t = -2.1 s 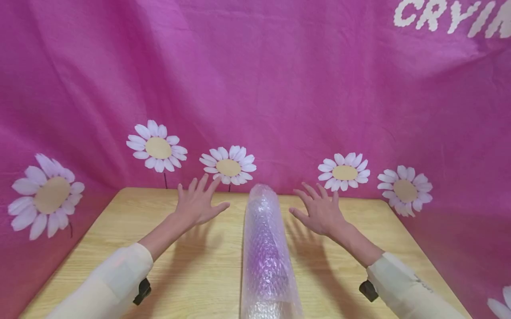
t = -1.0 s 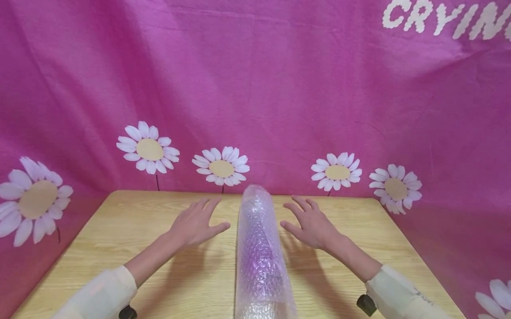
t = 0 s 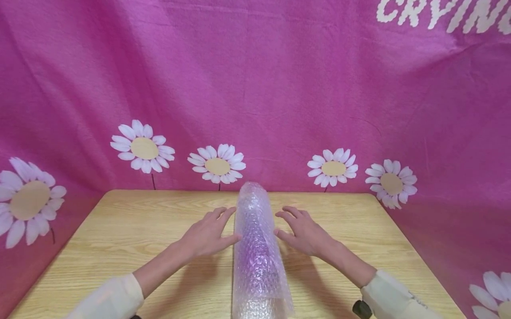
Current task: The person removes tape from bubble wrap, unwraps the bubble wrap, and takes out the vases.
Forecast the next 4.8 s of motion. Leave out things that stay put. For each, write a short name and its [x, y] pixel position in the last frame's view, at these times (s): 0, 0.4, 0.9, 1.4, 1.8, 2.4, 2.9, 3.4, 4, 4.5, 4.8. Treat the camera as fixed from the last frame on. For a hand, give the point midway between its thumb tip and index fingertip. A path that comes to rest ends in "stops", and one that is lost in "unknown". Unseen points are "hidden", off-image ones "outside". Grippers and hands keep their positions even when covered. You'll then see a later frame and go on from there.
left hand: [242, 218] [248, 221] [255, 223] [262, 225] [264, 227] stops
right hand: [278, 220] [275, 223] [271, 225] [269, 226] [270, 227] [271, 235] [270, 250] [272, 252] [273, 249] [276, 254] [276, 254]

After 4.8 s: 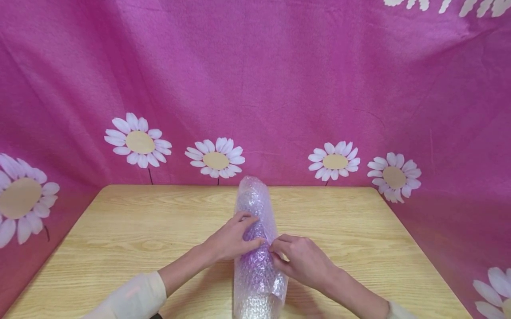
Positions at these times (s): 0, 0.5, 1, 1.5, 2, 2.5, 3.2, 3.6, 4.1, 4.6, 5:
right hand: [276, 252] [274, 247] [280, 246] [293, 244] [291, 243] [281, 237] [270, 216] [266, 208] [265, 207] stops

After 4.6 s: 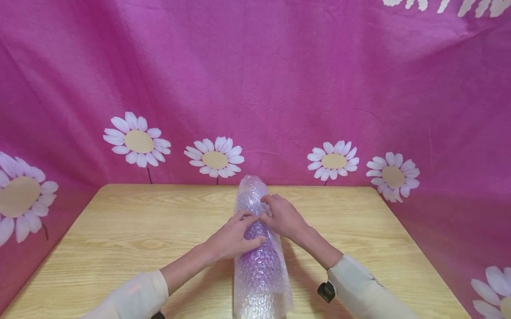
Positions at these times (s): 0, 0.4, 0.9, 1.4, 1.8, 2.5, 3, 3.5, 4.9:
clear bubble wrap sheet: [260, 253] [260, 252] [260, 252] [260, 252] [259, 252] [259, 251] [259, 252] [260, 252] [272, 252]
right hand: [265, 205] [264, 202] [264, 201] [265, 201] [264, 200] [265, 199] [263, 197] [265, 195] [288, 201]

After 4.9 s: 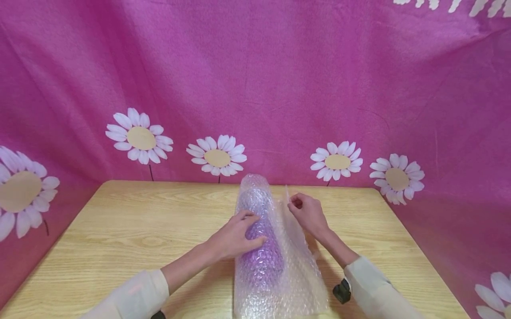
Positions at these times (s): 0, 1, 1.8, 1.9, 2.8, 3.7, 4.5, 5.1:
clear bubble wrap sheet: [274, 253] [278, 254] [278, 255] [278, 255] [275, 259] [270, 261] [265, 263] [263, 263]
purple glass vase: [259, 239] [259, 239] [259, 239] [259, 239] [258, 240] [252, 240] [242, 240] [238, 241]
right hand: [291, 202] [305, 212] [293, 205] [288, 208] [269, 222] [258, 222] [240, 223] [232, 223]

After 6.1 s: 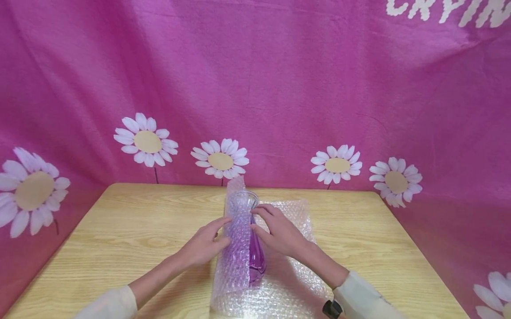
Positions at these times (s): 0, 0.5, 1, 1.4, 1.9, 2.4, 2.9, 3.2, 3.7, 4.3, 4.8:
clear bubble wrap sheet: [267, 261] [267, 259] [267, 258] [266, 258] [267, 257] [266, 258] [265, 257] [264, 257] [260, 256] [256, 257] [254, 256]
left hand: [235, 224] [236, 222] [240, 217] [243, 218] [244, 216] [236, 213] [227, 215] [222, 215] [213, 216] [205, 218] [202, 220]
right hand: [255, 217] [270, 229] [275, 246] [277, 253] unknown

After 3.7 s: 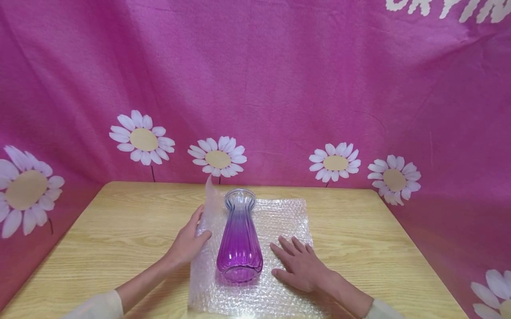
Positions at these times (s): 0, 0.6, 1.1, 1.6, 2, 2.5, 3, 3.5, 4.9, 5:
clear bubble wrap sheet: [257, 255] [254, 255] [251, 255] [248, 255] stops
left hand: [211, 215] [202, 217] [199, 219] [197, 225] [196, 230] [206, 229] [218, 227] [226, 219] [246, 213] [247, 214]

